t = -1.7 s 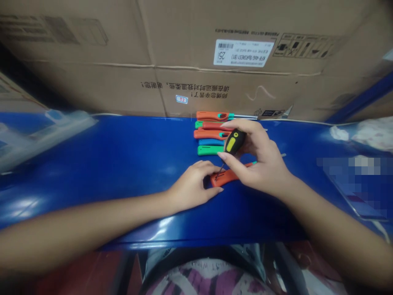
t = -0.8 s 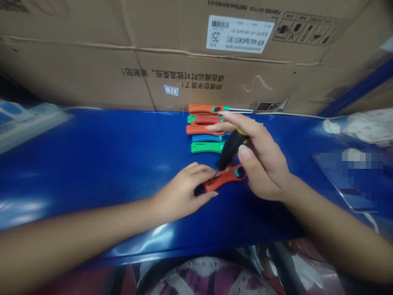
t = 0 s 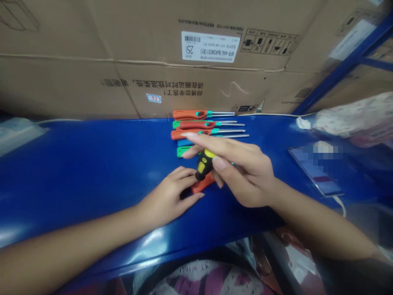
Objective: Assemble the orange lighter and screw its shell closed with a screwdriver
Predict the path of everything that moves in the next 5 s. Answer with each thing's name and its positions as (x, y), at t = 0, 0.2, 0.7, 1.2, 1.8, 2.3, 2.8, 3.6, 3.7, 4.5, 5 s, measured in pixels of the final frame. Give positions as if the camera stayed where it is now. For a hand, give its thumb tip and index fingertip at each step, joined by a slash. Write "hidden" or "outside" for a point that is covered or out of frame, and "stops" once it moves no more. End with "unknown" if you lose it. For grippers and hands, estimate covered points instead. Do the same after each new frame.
black and yellow screwdriver: (204, 164) (216, 165) (203, 171) (207, 158) (200, 172) (224, 167) (203, 165) (202, 161) (207, 159) (201, 153) (204, 172)
orange utility lighter: (207, 181) (205, 183) (205, 185) (208, 180) (203, 185) (203, 185) (208, 182) (211, 179) (211, 179) (211, 178) (201, 187)
right hand: (215, 165)/(188, 150) (205, 172)/(193, 154) (213, 178)/(184, 161) (205, 164)/(191, 142) (211, 173)/(187, 155) (208, 171)/(199, 156) (211, 169)/(187, 152) (208, 161)/(190, 143) (205, 163)/(191, 143) (208, 156)/(187, 135) (203, 181)/(183, 163)

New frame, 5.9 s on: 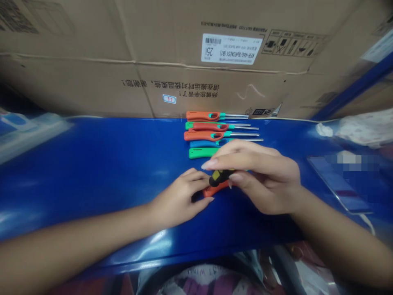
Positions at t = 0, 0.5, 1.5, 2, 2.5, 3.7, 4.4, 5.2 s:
black and yellow screwdriver: (219, 176) (226, 162) (221, 172) (218, 169) (291, 119) (293, 141) stops
orange utility lighter: (220, 186) (224, 184) (221, 186) (222, 183) (236, 186) (215, 111) (220, 113) (221, 116)
green utility lighter: (204, 152) (204, 152) (204, 152) (204, 152) (204, 152) (204, 152) (225, 167) (229, 195)
blue utility lighter: (206, 143) (206, 143) (206, 143) (206, 143) (206, 143) (206, 143) (219, 153) (220, 169)
orange utility lighter: (206, 135) (206, 135) (206, 135) (206, 135) (206, 135) (206, 135) (229, 140) (224, 157)
red utility lighter: (208, 126) (208, 126) (208, 126) (208, 126) (208, 126) (214, 126) (220, 131) (219, 144)
left hand: (214, 197)/(217, 190) (215, 199)/(218, 190) (215, 199)/(217, 191) (214, 198)/(218, 190) (207, 196)/(217, 180) (203, 118)/(205, 113) (214, 137)/(215, 121) (221, 154)/(220, 125)
right hand: (232, 173)/(206, 164) (219, 172)/(213, 147) (223, 177)/(204, 157) (220, 174)/(205, 163) (273, 113)/(279, 97) (235, 132)/(235, 119) (224, 151)/(227, 127) (220, 161)/(218, 133)

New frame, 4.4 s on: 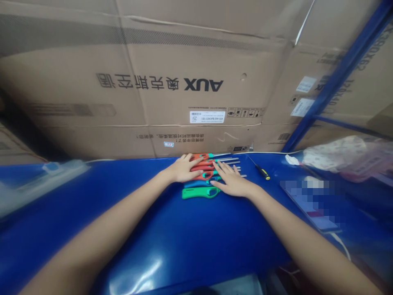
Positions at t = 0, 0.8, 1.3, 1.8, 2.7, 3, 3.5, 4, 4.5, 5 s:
black and yellow screwdriver: (262, 171) (262, 171) (262, 171) (262, 171) (256, 165) (256, 157) (246, 157) (205, 183) stops
orange utility lighter: (203, 156) (193, 157) stops
green utility lighter: (203, 193) (208, 214) (208, 214) (208, 214) (212, 219) (215, 211) (219, 202) (209, 206) stops
blue utility lighter: (200, 184) (203, 196) (206, 202) (206, 202) (211, 202) (214, 196) (217, 189) (197, 193) stops
orange utility lighter: (204, 175) (202, 187) (204, 190) (200, 194) (208, 189) (208, 187) (211, 181) (192, 185) stops
red utility lighter: (204, 168) (202, 178) (203, 178) (203, 175) (189, 177) stops
left hand: (203, 172)/(204, 159) (209, 185)/(207, 162) (207, 187)/(207, 164) (208, 182)/(203, 161) (204, 235)/(214, 203) (209, 220)/(214, 194) (213, 213)/(216, 187) (200, 212)/(201, 206) stops
right hand: (211, 182)/(213, 163) (208, 191)/(206, 168) (209, 190)/(209, 168) (207, 188)/(207, 167) (256, 175)/(256, 166) (254, 160)/(254, 157) (245, 144)/(243, 141) (195, 176)/(195, 169) (195, 179)/(195, 177) (197, 177)/(198, 175)

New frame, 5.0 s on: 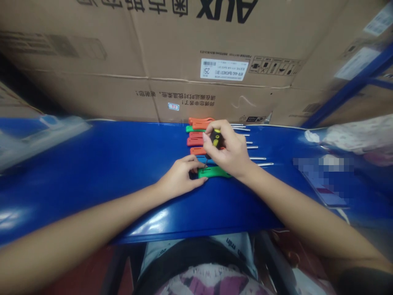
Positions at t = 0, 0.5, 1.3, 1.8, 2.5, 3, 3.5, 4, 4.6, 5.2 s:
black and yellow screwdriver: (216, 140) (215, 140) (205, 138) (205, 136) (203, 135) (209, 132) (211, 133) (214, 131) (211, 136) (211, 137)
right hand: (205, 138)/(207, 136) (204, 139)/(206, 137) (196, 137)/(201, 136) (201, 142)/(200, 135) (203, 145)/(202, 138) (208, 142)/(206, 135) stops

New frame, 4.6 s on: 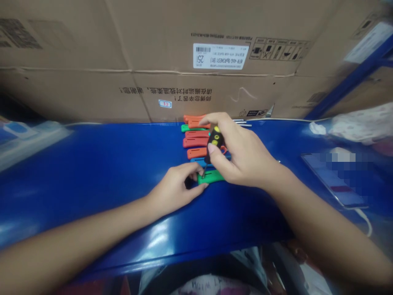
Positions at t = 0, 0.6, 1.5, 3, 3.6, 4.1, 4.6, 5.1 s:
black and yellow screwdriver: (214, 143) (212, 143) (213, 145) (217, 145) (216, 143) (217, 142) (219, 144) (247, 116)
green utility lighter: (213, 176) (213, 176) (212, 177) (213, 176) (213, 176) (213, 176) (213, 176) (225, 175)
right hand: (207, 147)/(203, 132) (209, 146)/(203, 134) (209, 150)/(203, 136) (211, 149)/(205, 136) (212, 147)/(206, 129) (211, 149)/(206, 125) (213, 148)/(207, 127) (226, 121)/(228, 127)

